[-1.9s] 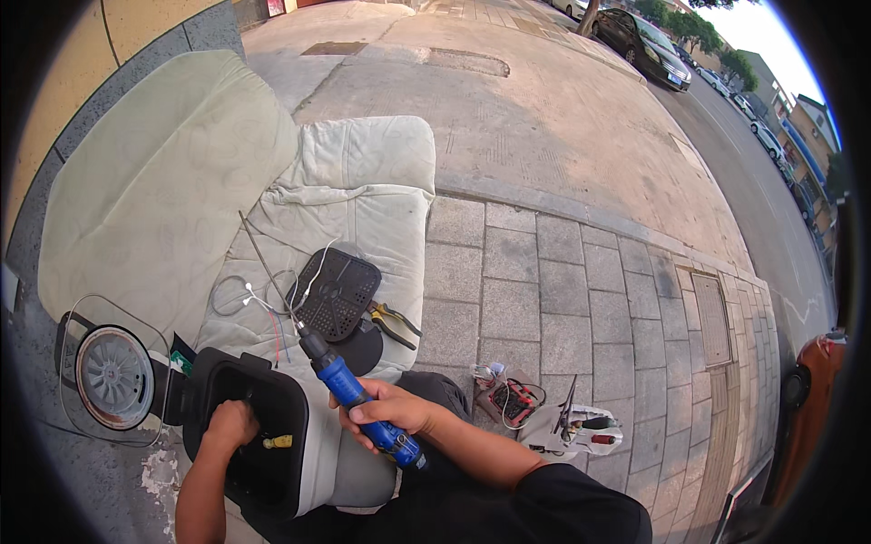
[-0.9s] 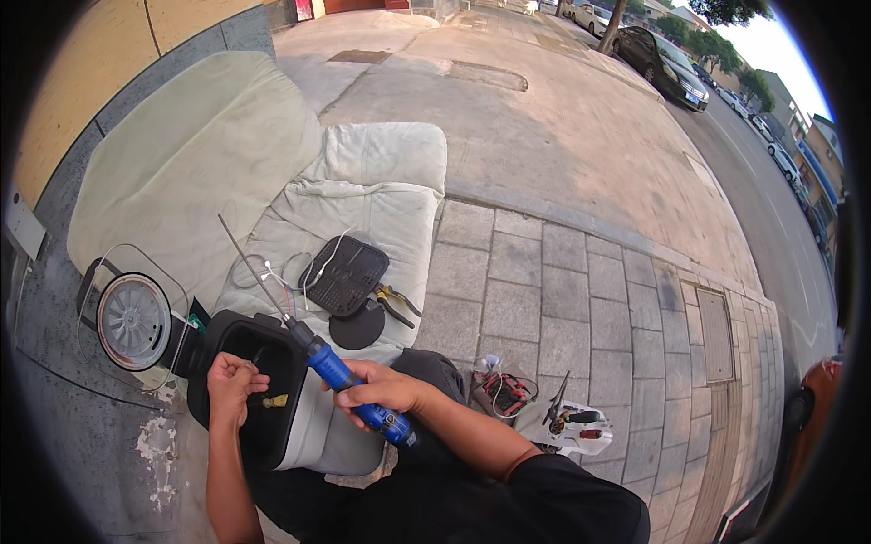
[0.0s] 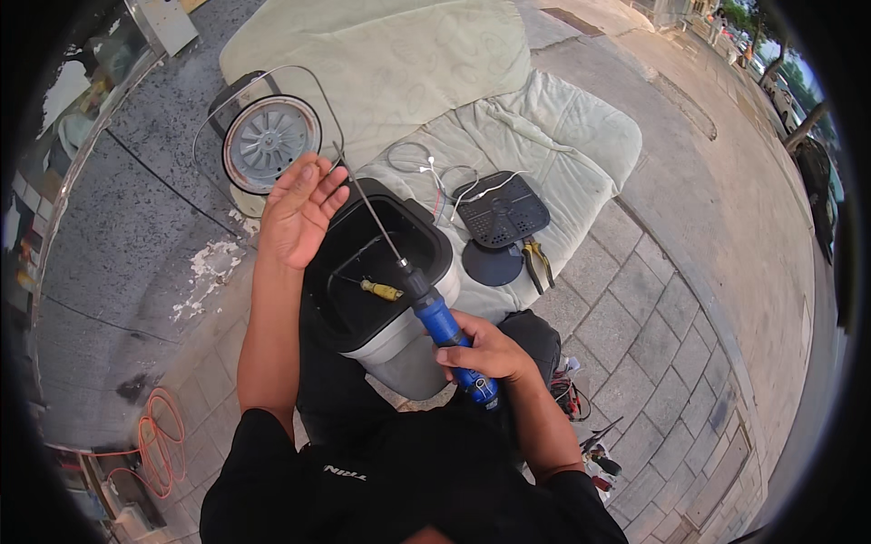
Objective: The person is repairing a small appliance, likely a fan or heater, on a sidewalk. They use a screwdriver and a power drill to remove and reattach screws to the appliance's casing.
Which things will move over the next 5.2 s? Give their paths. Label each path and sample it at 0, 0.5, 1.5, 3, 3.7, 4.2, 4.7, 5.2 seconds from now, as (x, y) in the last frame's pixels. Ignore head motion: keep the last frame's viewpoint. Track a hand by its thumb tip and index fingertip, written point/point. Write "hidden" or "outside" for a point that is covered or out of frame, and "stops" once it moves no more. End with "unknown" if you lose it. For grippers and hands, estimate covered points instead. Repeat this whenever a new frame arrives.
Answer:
blue electric screwdriver: (440, 321) (438, 330) (437, 333) (458, 338) (455, 352) (434, 390) (418, 407) (399, 411)
small metal screw: (339, 203) (312, 161) (307, 164) hidden hidden (271, 209) (242, 234) (239, 241)
left hand: (306, 173)/(313, 159) (295, 165)/(304, 152) (296, 167)/(307, 150) (364, 256)/(365, 252) (310, 209)/(316, 209) (248, 208)/(256, 199) (230, 245)/(229, 238) (238, 258)/(227, 256)
right hand: (439, 358)/(428, 336) (443, 370)/(431, 345) (443, 371)/(430, 350) (464, 376)/(444, 355) (460, 388)/(441, 365) (442, 428)/(425, 404) (427, 443)/(409, 420) (403, 446)/(388, 423)

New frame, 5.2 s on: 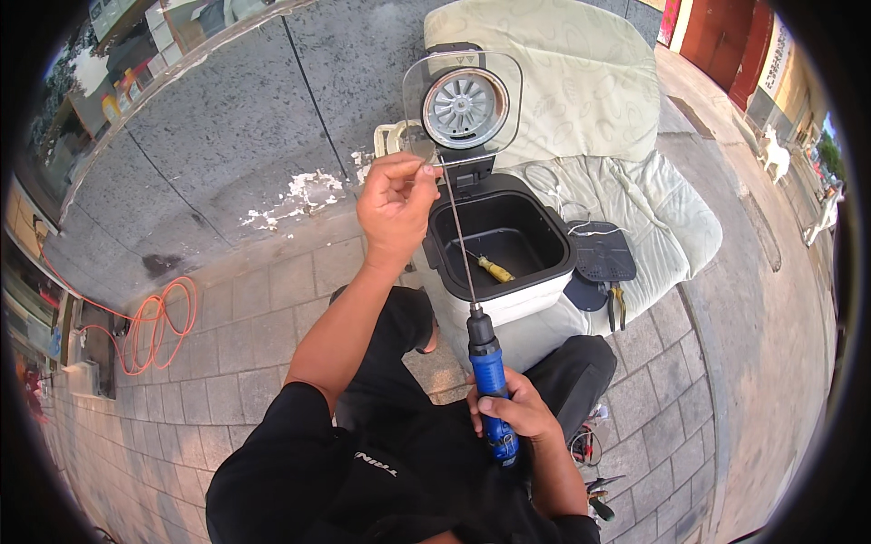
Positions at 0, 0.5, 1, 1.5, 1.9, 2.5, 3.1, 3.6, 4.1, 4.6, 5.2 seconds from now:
blue electric screwdriver: (489, 371) (489, 367) (489, 366) (490, 366) (490, 358) (506, 316) (533, 258) (521, 245) (513, 236) (506, 229) (502, 218)
small metal screw: (438, 159) (442, 160) (445, 158) (450, 160) (451, 151) (446, 117) (441, 116) (436, 118) (432, 118) (433, 110) (436, 106)
left hand: (427, 172)/(419, 165) (441, 179)/(430, 170) (441, 179)/(433, 169) (445, 182)/(443, 178) (444, 178)/(444, 172) (425, 159)/(408, 141) (430, 134)/(410, 108) stops
right hand: (479, 405)/(469, 382) (480, 401)/(468, 378) (481, 399)/(469, 377) (486, 399)/(472, 379) (479, 389)/(471, 367) (497, 349)/(487, 327) (529, 285)/(522, 277) (519, 268)/(515, 266) (511, 256)/(511, 262) (502, 247)/(500, 255) (496, 237)/(498, 250)

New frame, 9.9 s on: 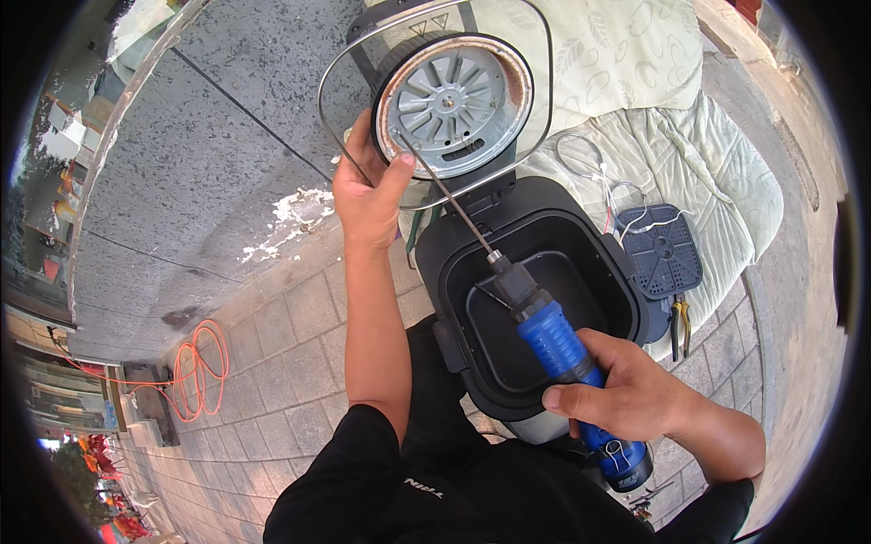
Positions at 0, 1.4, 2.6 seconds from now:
blue electric screwdriver: (551, 341) (586, 370) (600, 417)
left hand: (409, 155)/(375, 114) (383, 192)/(377, 182) (401, 160)/(423, 146)
right hand: (547, 400)/(546, 373) (572, 431)/(580, 401) (582, 472)/(584, 434)

